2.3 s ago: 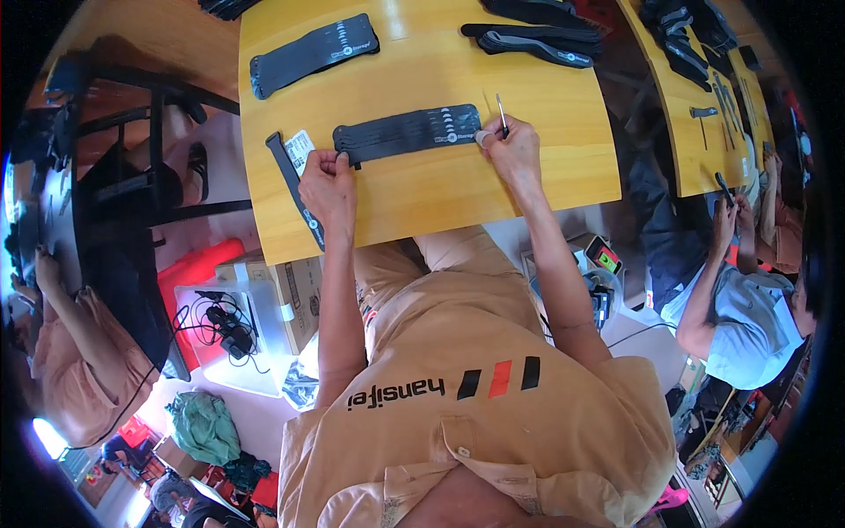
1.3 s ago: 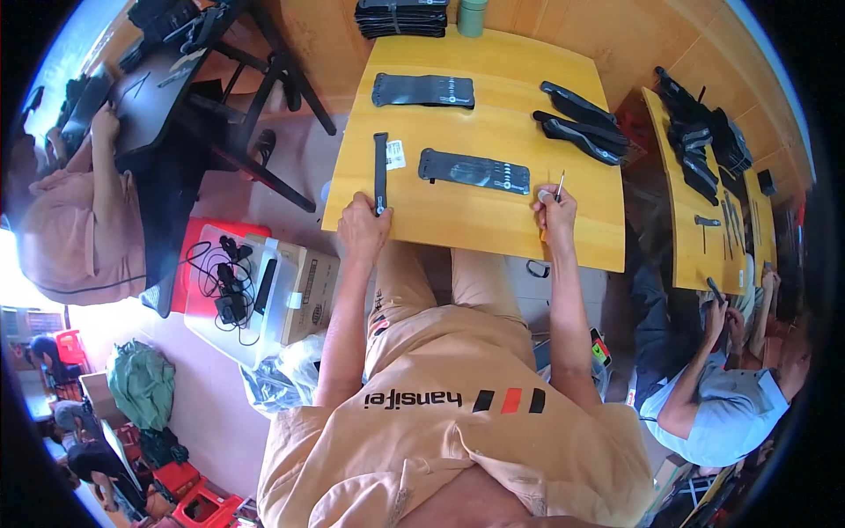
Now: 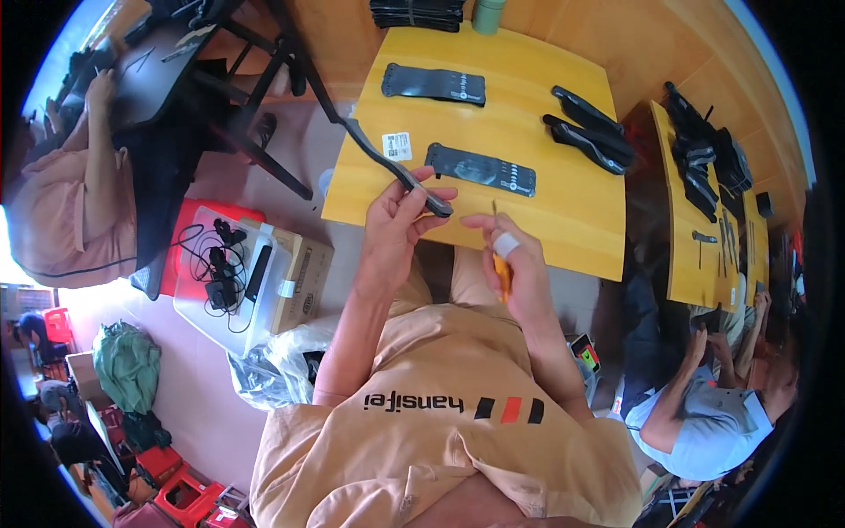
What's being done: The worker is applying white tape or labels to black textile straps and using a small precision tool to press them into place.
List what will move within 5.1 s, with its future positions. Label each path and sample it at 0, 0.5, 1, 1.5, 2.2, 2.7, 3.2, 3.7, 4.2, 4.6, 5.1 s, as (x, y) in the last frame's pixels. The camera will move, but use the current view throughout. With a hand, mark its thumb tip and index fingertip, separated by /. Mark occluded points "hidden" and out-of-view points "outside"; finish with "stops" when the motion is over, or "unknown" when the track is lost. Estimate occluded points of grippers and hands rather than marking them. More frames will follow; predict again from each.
orange-handled precision screwdriver: (500, 261) (484, 270) (484, 251) (488, 276) (488, 277) (487, 276) (486, 276) (490, 274) (496, 272) (495, 273) (491, 279)
small bunch of black straps: (393, 168) (391, 155) (387, 152) (384, 152) (377, 153) (372, 159) (355, 176) (362, 174) (376, 159) (392, 154) (397, 161)
left hand: (422, 188)/(432, 173) (433, 190)/(440, 169) (442, 195)/(440, 172) (445, 197)/(444, 170) (443, 198)/(440, 170) (450, 206)/(445, 177) (446, 212)/(439, 181) (447, 211)/(439, 182) (449, 209)/(444, 181) (453, 211)/(451, 188) (450, 218)/(450, 196)
right hand: (498, 235)/(472, 222) (479, 258)/(471, 207) (485, 252)/(475, 211) (479, 258)/(474, 208) (476, 256)/(470, 209) (481, 253)/(473, 211) (481, 253)/(468, 213) (482, 249)/(475, 209) (485, 251)/(469, 214) (490, 259)/(470, 217) (480, 260)/(462, 228)

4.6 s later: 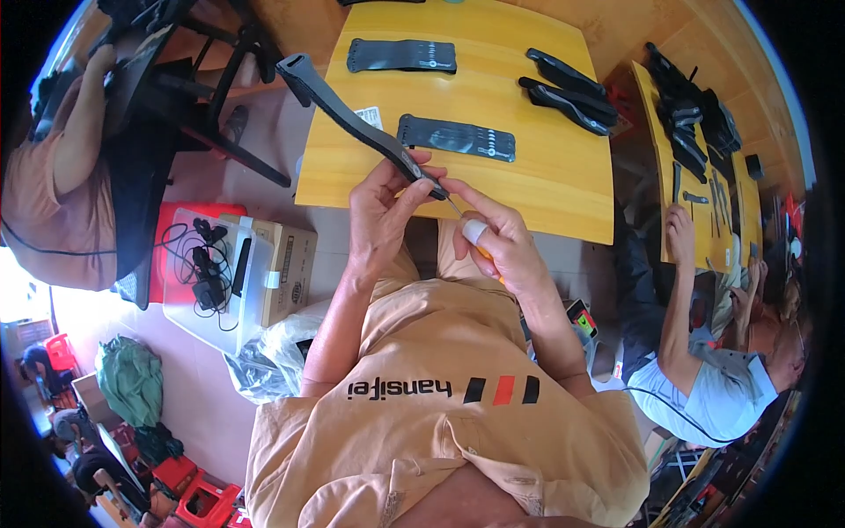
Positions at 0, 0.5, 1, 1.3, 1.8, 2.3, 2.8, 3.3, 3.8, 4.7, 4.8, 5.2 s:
orange-handled precision screwdriver: (478, 243) (475, 250) (465, 233) (468, 251) (459, 228) (483, 247) (452, 234) (446, 219) (449, 225) (460, 250) (451, 227) (446, 226)
small bunch of black straps: (359, 128) (365, 135) (366, 137) (381, 131) (384, 120) (441, 154) (401, 139) (383, 142) (396, 136) (381, 139) (389, 136) (396, 137)
left hand: (428, 181)/(424, 156) (425, 188)/(423, 166) (424, 184)/(422, 167) (428, 184)/(427, 167) (434, 191)/(425, 202) (429, 201)/(432, 219) (417, 191)/(425, 209) (421, 197)/(423, 215) (420, 195)/(424, 212) (417, 197)/(416, 213) (418, 194)/(417, 211) (425, 194)/(424, 213)
right hand: (472, 228)/(446, 186) (461, 230)/(439, 198) (461, 227)/(438, 191) (453, 230)/(433, 199) (455, 222)/(440, 190) (467, 219)/(445, 192) (453, 235)/(433, 183) (451, 230)/(426, 194) (459, 234)/(435, 190) (450, 232)/(426, 197) stops

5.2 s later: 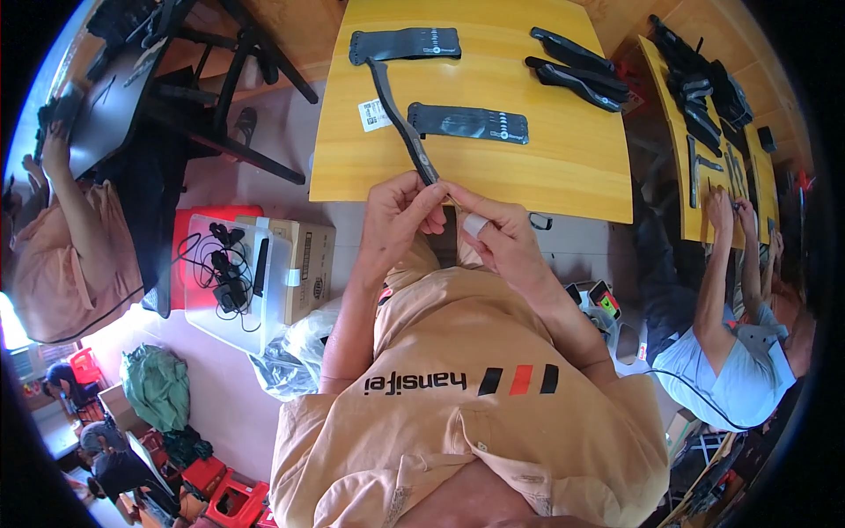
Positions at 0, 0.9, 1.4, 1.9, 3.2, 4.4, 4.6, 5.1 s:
orange-handled precision screwdriver: (462, 214) (490, 223) (494, 243) (513, 244) (678, 193) (524, 206) (534, 208) (554, 176)
small bunch of black straps: (404, 127) (397, 137) (476, 174) (491, 175) (354, 145) (374, 117) stops
single black strap with white logo: hidden hidden hidden (487, 211) (628, 161) (455, 167) (464, 178) (470, 153)
left hand: (439, 183)/(439, 203) (430, 184)/(432, 216) (467, 242)/(451, 274) (456, 208)/(447, 241) (348, 191)/(357, 200) (472, 173)/(485, 177) (447, 163)/(459, 162) (410, 146)/(411, 149)
right hand: (467, 221)/(446, 186) (477, 215)/(461, 184) (473, 263)/(487, 268) (509, 192)/(514, 215) (698, 162)/(689, 164) (502, 198)/(502, 189) (510, 195)/(509, 191) (535, 165)/(531, 164)

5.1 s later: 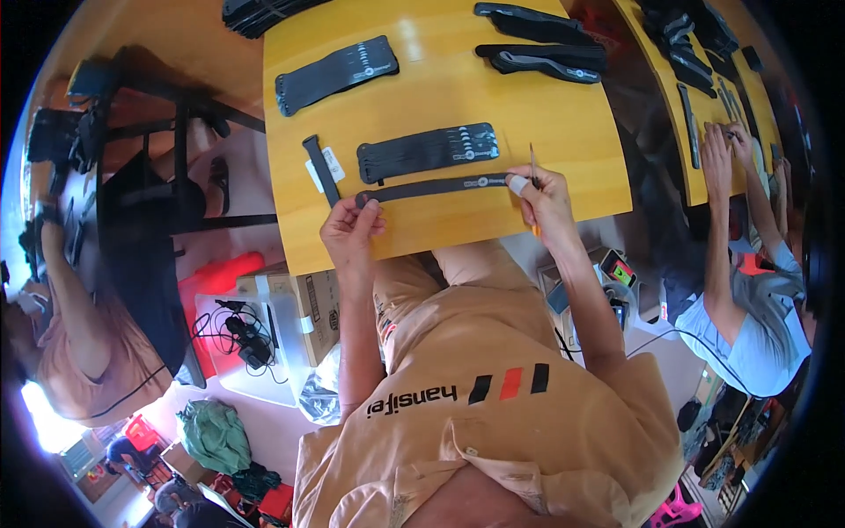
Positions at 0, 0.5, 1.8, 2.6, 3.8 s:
orange-handled precision screwdriver: (535, 187) (525, 158) (523, 153) (522, 153) (514, 134)
single black strap with white logo: (436, 187) (432, 173) (431, 172) (432, 170) (433, 163)
left hand: (369, 200)/(372, 201) (367, 184)/(365, 187) (368, 182)/(365, 187) (366, 181)/(363, 186) (368, 172)/(361, 177)
right hand: (511, 180)/(506, 179) (501, 165)/(498, 161) (501, 159)/(500, 157) (500, 158)/(499, 156) (497, 147)/(500, 148)

